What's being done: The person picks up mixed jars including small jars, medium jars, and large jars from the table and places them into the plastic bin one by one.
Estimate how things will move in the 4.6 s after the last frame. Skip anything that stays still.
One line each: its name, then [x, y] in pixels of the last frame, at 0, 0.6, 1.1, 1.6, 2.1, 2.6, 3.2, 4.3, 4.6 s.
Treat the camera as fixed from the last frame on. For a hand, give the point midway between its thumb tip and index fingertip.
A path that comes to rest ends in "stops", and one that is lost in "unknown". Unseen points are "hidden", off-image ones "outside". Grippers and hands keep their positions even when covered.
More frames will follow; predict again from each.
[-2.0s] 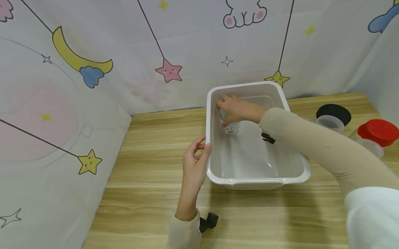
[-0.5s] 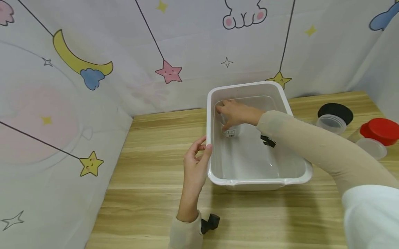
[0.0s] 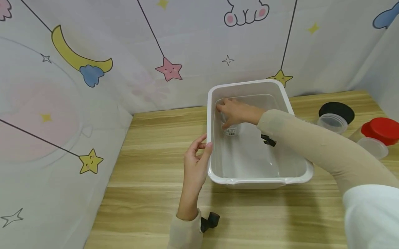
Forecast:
right hand: [217, 121] [217, 122] [218, 122] [219, 122] [219, 121] [220, 118] [222, 113] [229, 103] unknown

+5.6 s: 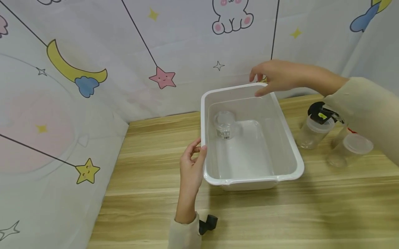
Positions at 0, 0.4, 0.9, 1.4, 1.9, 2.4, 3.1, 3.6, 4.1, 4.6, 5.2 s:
right hand: [248, 90] [262, 87] [277, 87] [288, 90] [297, 96] [302, 106] [307, 116] [306, 122] [303, 126] stops

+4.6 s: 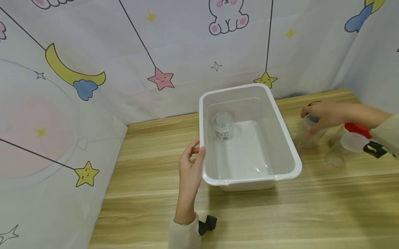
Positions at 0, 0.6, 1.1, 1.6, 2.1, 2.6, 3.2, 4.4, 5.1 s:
tall clear jar with a translucent lid: [311, 131] [312, 131] [311, 131] [313, 128] [314, 127] [315, 125] [318, 118] [319, 101] [317, 93]
right hand: [299, 126] [301, 126] [301, 126] [303, 123] [303, 121] [306, 118] [309, 112] [310, 95] [307, 87]

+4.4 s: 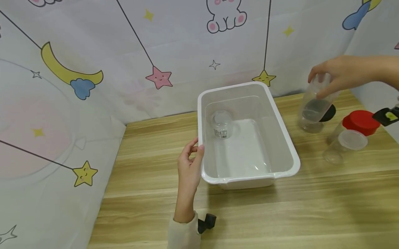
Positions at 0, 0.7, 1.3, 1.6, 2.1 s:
tall clear jar with a translucent lid: [317, 99] [315, 91] [308, 86] [304, 83] [297, 79]
right hand: [308, 92] [305, 85] [299, 79] [295, 77] [289, 72]

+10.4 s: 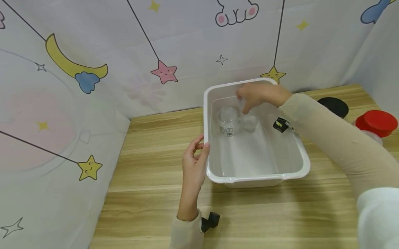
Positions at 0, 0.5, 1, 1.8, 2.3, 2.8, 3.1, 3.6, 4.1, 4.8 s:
right hand: [238, 107] [238, 110] [238, 110] [238, 111] [238, 110] [239, 107] [238, 104] [239, 97] [243, 92] [253, 86]

